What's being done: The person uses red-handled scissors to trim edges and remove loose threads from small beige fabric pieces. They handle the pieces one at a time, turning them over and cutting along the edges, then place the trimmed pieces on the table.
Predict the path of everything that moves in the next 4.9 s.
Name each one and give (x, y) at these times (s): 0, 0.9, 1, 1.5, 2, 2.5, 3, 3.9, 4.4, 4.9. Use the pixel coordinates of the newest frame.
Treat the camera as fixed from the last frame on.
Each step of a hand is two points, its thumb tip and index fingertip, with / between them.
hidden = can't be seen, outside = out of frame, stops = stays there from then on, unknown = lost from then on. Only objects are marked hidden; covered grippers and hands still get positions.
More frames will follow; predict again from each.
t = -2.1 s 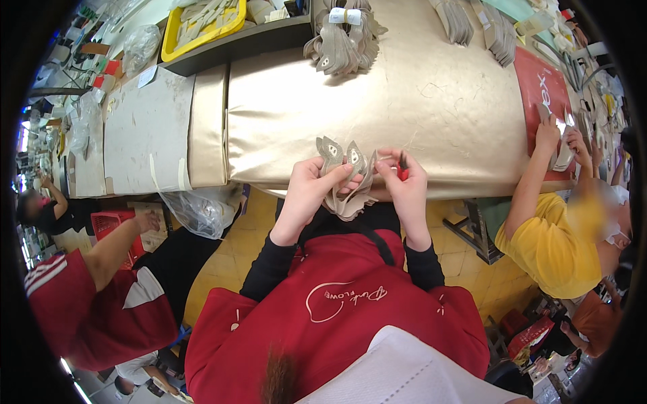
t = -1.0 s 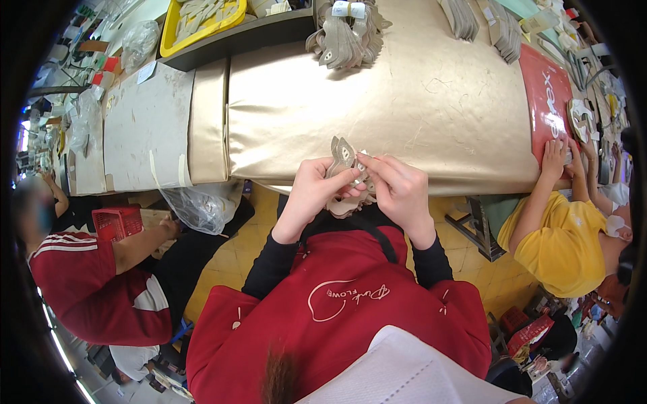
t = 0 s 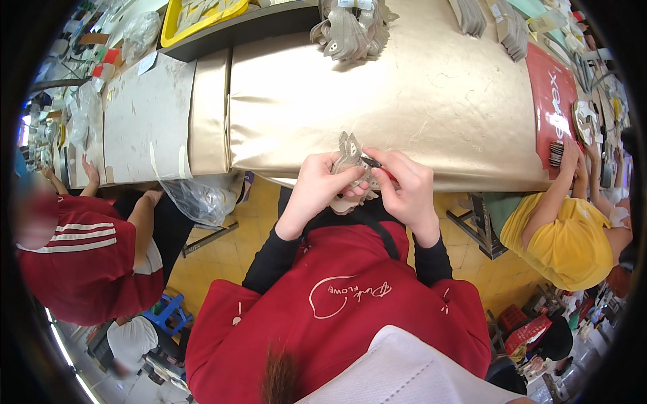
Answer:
red-handled thread scissors: (378, 168) (368, 165) (367, 164) (406, 159) (375, 193) (393, 178) (391, 165) (417, 159) (453, 167) (478, 173)
bunch of beige fabric strips: (350, 177) (348, 176) (348, 176) (349, 172) (341, 171) (342, 172) (345, 170) (358, 167) (373, 158) (387, 150)
wavy beige fabric strip: hidden hidden hidden hidden hidden hidden hidden (372, 165) (402, 162) (432, 150)
left hand: (360, 169)/(363, 171) (360, 171)/(361, 175) (360, 170)/(361, 174) (352, 163)/(356, 161) (338, 149)/(340, 149) (348, 162)/(348, 153) (355, 172)/(350, 147) (362, 185)/(358, 150) (376, 184)/(374, 147) (384, 164)/(381, 133)
right hand: (381, 169)/(369, 150) (375, 171)/(362, 152) (375, 170)/(362, 151) (388, 158)/(391, 135) (365, 196)/(357, 183) (367, 180)/(368, 166) (363, 168)/(366, 138) (394, 150)/(392, 152) (434, 150)/(431, 154) (465, 149)/(461, 152)

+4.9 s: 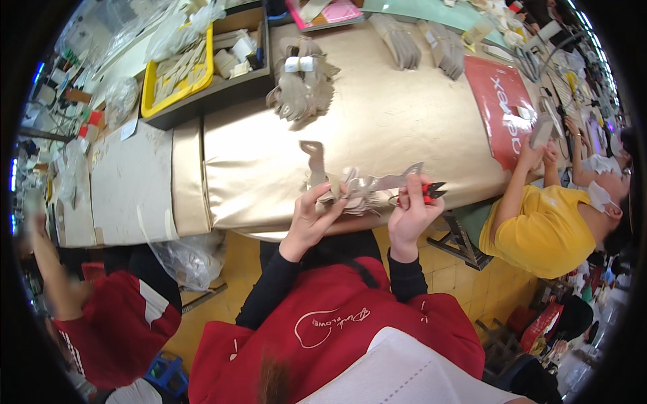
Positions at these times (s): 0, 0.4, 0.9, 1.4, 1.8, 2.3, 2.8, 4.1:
red-handled thread scissors: (429, 193) (431, 194) (456, 200) (476, 201) (497, 213) (512, 232) (508, 203) (365, 196)
bunch of beige fabric strips: (344, 192) (345, 194) (367, 209) (376, 223) (383, 235) (397, 248) (391, 234) (315, 191)
wavy beige fabric strip: (382, 184) (384, 185) (403, 194) (423, 201) (442, 210) (461, 228) (456, 208) (344, 170)
left hand: (344, 205)/(335, 179) (352, 206)/(350, 199) (373, 219)/(370, 213) (379, 234)/(378, 226) (387, 250)/(390, 243) (405, 265)/(406, 255) (400, 250)/(400, 240) (318, 204)/(316, 194)
right hand: (411, 175)/(409, 179) (414, 174)/(410, 181) (439, 177)/(440, 182) (467, 176)/(462, 183) (495, 188)/(486, 193) (521, 208)/(513, 210) (512, 185)/(506, 185) (341, 203)/(337, 179)

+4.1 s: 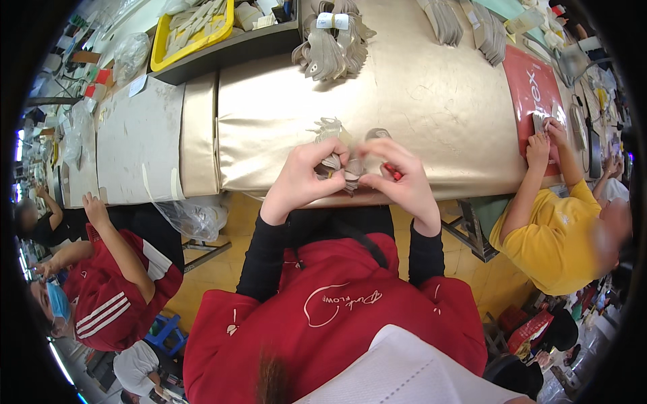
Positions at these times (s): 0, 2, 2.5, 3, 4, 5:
red-handled thread scissors: (392, 173) (386, 177) (393, 170) (394, 166) (379, 189) (372, 184)
bunch of beige fabric strips: (338, 160) (322, 186) (321, 185) (323, 186) (326, 186) (331, 192)
wavy beige fabric strip: (374, 141) (422, 131) stops
left hand: (340, 175)/(339, 163) (332, 185)/(335, 181) (331, 182)/(335, 185) (329, 184)/(330, 192) (336, 196)/(335, 200) (341, 202)/(341, 178)
right hand: (365, 177)/(364, 150) (349, 175)/(352, 172) (362, 165)/(360, 172) (377, 163)/(375, 136) (373, 197)/(353, 185) (368, 186)/(361, 167)

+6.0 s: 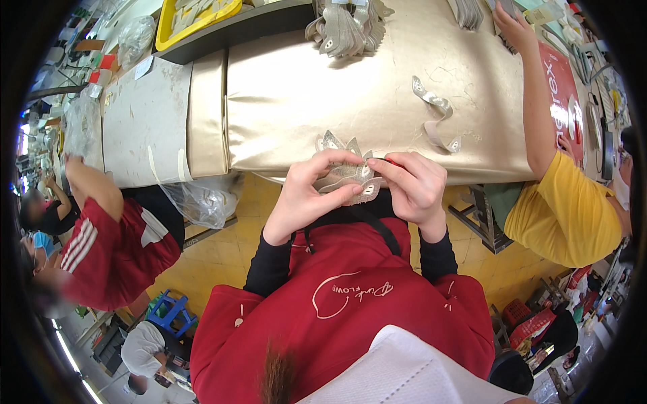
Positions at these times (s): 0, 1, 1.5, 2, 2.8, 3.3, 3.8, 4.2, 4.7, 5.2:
red-handled thread scissors: (386, 163) (442, 184) (459, 190) (505, 195) (549, 207) (523, 171) (466, 126) (418, 154) (399, 167) (401, 165)
bunch of beige fabric strips: (346, 175) (353, 169) (377, 176) (394, 197) (393, 216) (342, 167) (350, 182) (356, 192) (355, 199) (355, 202)
wavy beige fabric strip: hidden (385, 177) (401, 178) (441, 181) (522, 188) (513, 150) (409, 117) (402, 118) stops
left hand: (356, 190)/(357, 163) (368, 194)/(363, 183) (383, 195)/(385, 185) (395, 217)/(399, 195) (377, 235)/(378, 222) (353, 176)/(348, 162) (351, 181)/(355, 179) (349, 190)/(358, 198) (351, 202)/(355, 207) (346, 211)/(351, 217)
right hand: (392, 176)/(373, 160) (410, 165)/(413, 165) (445, 170)/(444, 167) (506, 170)/(500, 172) (557, 195)/(548, 194) (530, 151)/(524, 146) (445, 114)/(455, 104) (412, 156)/(409, 132) (393, 179)/(367, 159) (398, 176)/(385, 162)

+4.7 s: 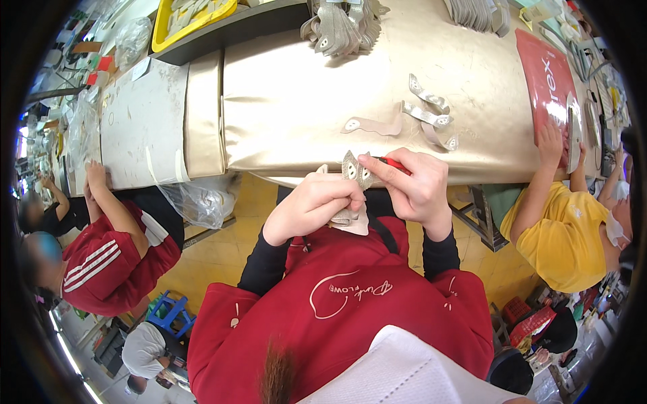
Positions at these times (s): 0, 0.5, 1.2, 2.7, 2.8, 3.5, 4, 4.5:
red-handled thread scissors: (394, 165) (397, 163) (408, 163) hidden hidden hidden hidden hidden
bunch of beige fabric strips: (351, 197) (351, 200) (349, 203) (341, 200) (341, 200) (341, 201) (336, 187) (280, 96)
left hand: (346, 201)/(351, 206) (342, 209)/(346, 216) (337, 212)/(344, 217) (338, 219)/(341, 220) (338, 219)/(341, 219) (336, 224)/(339, 226) (325, 197)/(335, 202) (312, 132)/(315, 100)
right hand: (389, 177)/(362, 157) (394, 174)/(380, 160) (400, 164)/(394, 143) (374, 194)/(349, 180) (374, 194)/(349, 180) (376, 199)/(347, 177) (415, 159)/(413, 143) (467, 148)/(487, 130)

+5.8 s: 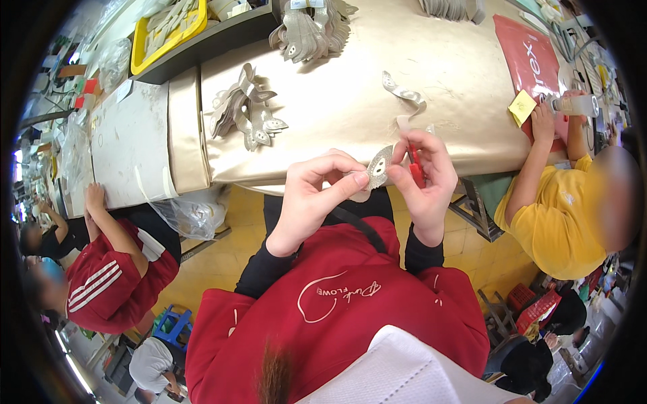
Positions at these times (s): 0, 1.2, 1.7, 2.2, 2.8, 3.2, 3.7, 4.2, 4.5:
red-handled thread scissors: (416, 169) (380, 179) (372, 177) (367, 176) (360, 176) (390, 154) (412, 137) (398, 156) (385, 173)
wavy beige fabric strip: (374, 174) (363, 175) (363, 167) (360, 170) (355, 169) (345, 172) (341, 173) stops
left hand: (361, 179)/(366, 175) (356, 184)/(355, 181) (358, 183)/(357, 171) (356, 185)/(355, 172) (351, 184)/(355, 171) (338, 174)/(343, 160) (331, 166)/(336, 156) (336, 167)/(340, 161) (332, 173)/(337, 168)
right hand: (387, 164)/(394, 150) (370, 189)/(367, 153) (372, 183)/(363, 154) (370, 184)/(362, 164) (365, 180)/(356, 157) (410, 163)/(424, 132) (407, 136)/(416, 114) (373, 177)/(363, 155) (374, 181)/(353, 164)

